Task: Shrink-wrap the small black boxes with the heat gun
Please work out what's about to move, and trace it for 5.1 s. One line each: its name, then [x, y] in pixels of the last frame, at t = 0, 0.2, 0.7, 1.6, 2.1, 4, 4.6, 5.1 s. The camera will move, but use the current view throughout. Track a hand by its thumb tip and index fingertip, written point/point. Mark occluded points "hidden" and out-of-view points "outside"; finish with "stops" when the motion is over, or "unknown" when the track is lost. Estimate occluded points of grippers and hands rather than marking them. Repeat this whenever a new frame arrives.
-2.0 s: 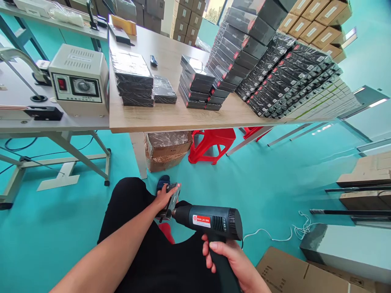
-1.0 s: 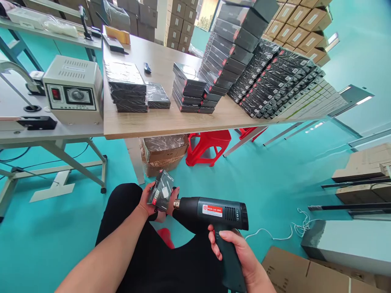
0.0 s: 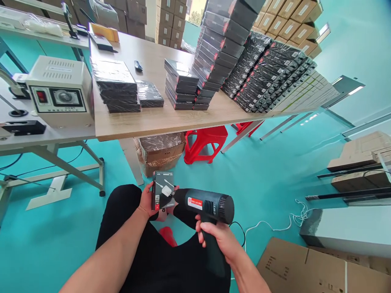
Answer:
dark teal heat gun: [206, 206] [215, 214] [225, 205] [190, 227] [201, 207] [210, 211] [194, 213] [216, 195]
small black box in shrink film: [163, 190] [161, 190] [169, 200] [168, 198] [167, 198] [167, 194] [169, 196] [169, 198]
left hand: [156, 183]/[168, 182] [154, 182]/[167, 182] [165, 188]/[175, 193] [163, 186]/[173, 192] [164, 188]/[174, 193] [161, 184]/[174, 187] [165, 189]/[175, 193] [164, 187]/[175, 193]
right hand: [204, 226]/[198, 221] [214, 228]/[206, 224] [224, 217]/[216, 213] [197, 252]/[194, 254] [199, 234]/[194, 233] [213, 231]/[206, 226] [201, 238]/[198, 239] [213, 213]/[209, 210]

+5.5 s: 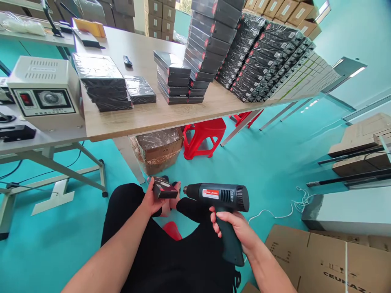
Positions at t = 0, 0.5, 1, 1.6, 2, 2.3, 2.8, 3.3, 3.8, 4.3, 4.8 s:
dark teal heat gun: [220, 198] [203, 205] [206, 198] [203, 201] [214, 197] [213, 195] [208, 196] [222, 207] [218, 209] [212, 213] [218, 197]
small black box in shrink film: [165, 188] [162, 189] [163, 188] [162, 188] [164, 186] [163, 187] [163, 187] [161, 187] [161, 189] [161, 190] [168, 201]
left hand: [155, 180]/[166, 180] [154, 180]/[162, 183] [158, 182]/[163, 185] [154, 181]/[161, 184] [152, 180]/[162, 182] [152, 181]/[163, 183] [153, 182]/[160, 183] [157, 190]/[161, 184] [155, 190]/[158, 185] [157, 189]/[160, 187] [165, 194]/[172, 191]
right hand: [217, 215]/[210, 212] [203, 222]/[196, 218] [198, 220]/[192, 216] [200, 221]/[194, 214] [212, 211]/[206, 208] [212, 209]/[205, 205] [203, 212]/[198, 208] [223, 221]/[214, 218] [217, 226]/[209, 222] [213, 232]/[204, 227] [215, 214]/[208, 210]

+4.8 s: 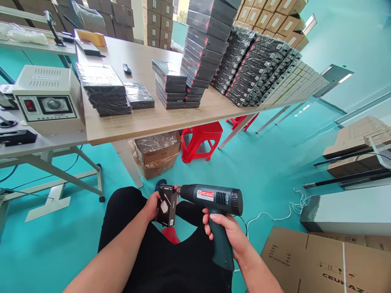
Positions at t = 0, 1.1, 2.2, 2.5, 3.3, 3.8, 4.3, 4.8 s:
dark teal heat gun: [215, 199] [202, 227] [217, 197] [213, 193] [184, 212] [199, 183] [199, 208] [210, 193]
small black box in shrink film: [166, 204] [162, 199] [161, 198] [162, 200] [164, 194] [164, 200] [164, 195] [162, 193]
left hand: [164, 196]/[170, 194] [158, 192]/[161, 191] [158, 186]/[169, 189] [160, 188]/[171, 190] [160, 187]/[168, 188] [160, 186]/[169, 190] [159, 185]/[168, 188] [152, 183]/[161, 186]
right hand: [212, 214]/[205, 211] [207, 252]/[200, 247] [217, 208]/[210, 207] [214, 202]/[206, 202] [192, 233]/[188, 236] [199, 199]/[193, 196] [204, 228]/[198, 225] [209, 211]/[202, 208]

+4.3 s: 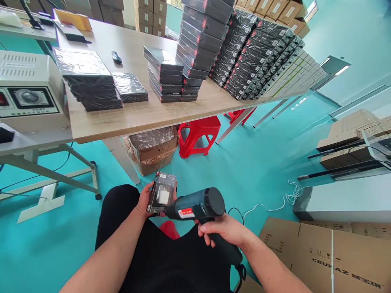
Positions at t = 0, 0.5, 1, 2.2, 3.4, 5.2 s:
dark teal heat gun: [198, 207] [209, 191] [198, 200] [210, 196] [212, 207] [216, 206]
small black box in shrink film: [162, 193] [160, 190] [157, 190] [157, 187] [156, 189] [162, 197]
left hand: [156, 183]/[166, 185] [149, 181]/[158, 184] [149, 182]/[157, 186] [146, 183]/[152, 186] [150, 192]/[152, 186] [156, 191]/[158, 190]
right hand: [204, 227]/[198, 223] [208, 209]/[202, 206] [196, 219]/[190, 216] [208, 209]/[202, 206] [212, 222]/[204, 220] [213, 221]/[205, 217]

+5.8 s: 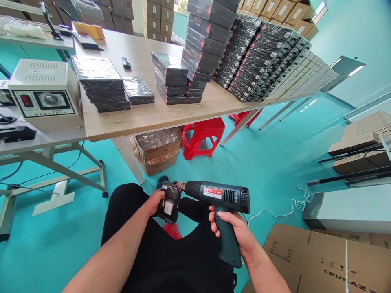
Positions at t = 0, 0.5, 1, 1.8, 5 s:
dark teal heat gun: [221, 196] [220, 200] [216, 196] [215, 213] [212, 201]
small black box in shrink film: [169, 201] [174, 194] [173, 194] [164, 192] [173, 193]
left hand: [166, 198]/[169, 192] [167, 197]/[168, 189] [167, 197]/[168, 189] [158, 181]/[168, 187] [172, 196]/[174, 190]
right hand: [220, 211]/[212, 207] [220, 216]/[213, 214] [215, 212]/[210, 209] [218, 234]/[210, 229] [212, 213]/[207, 211]

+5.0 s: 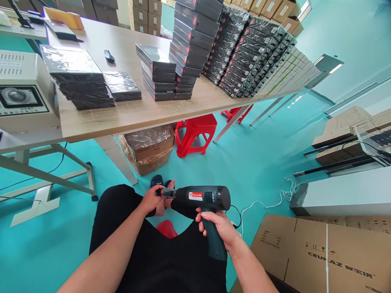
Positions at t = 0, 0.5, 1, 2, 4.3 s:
dark teal heat gun: [205, 199] [195, 199] [209, 196] [202, 194] [191, 195]
small black box in shrink film: [166, 193] [164, 193] [167, 192] [159, 203] hidden
left hand: [165, 196]/[168, 190] [164, 198]/[169, 192] [162, 196]/[164, 188] [156, 194]/[159, 192] unknown
right hand: [205, 211]/[200, 209] [192, 216]/[187, 212] [204, 208]/[200, 207] [201, 212]/[194, 209] [190, 215]/[184, 210]

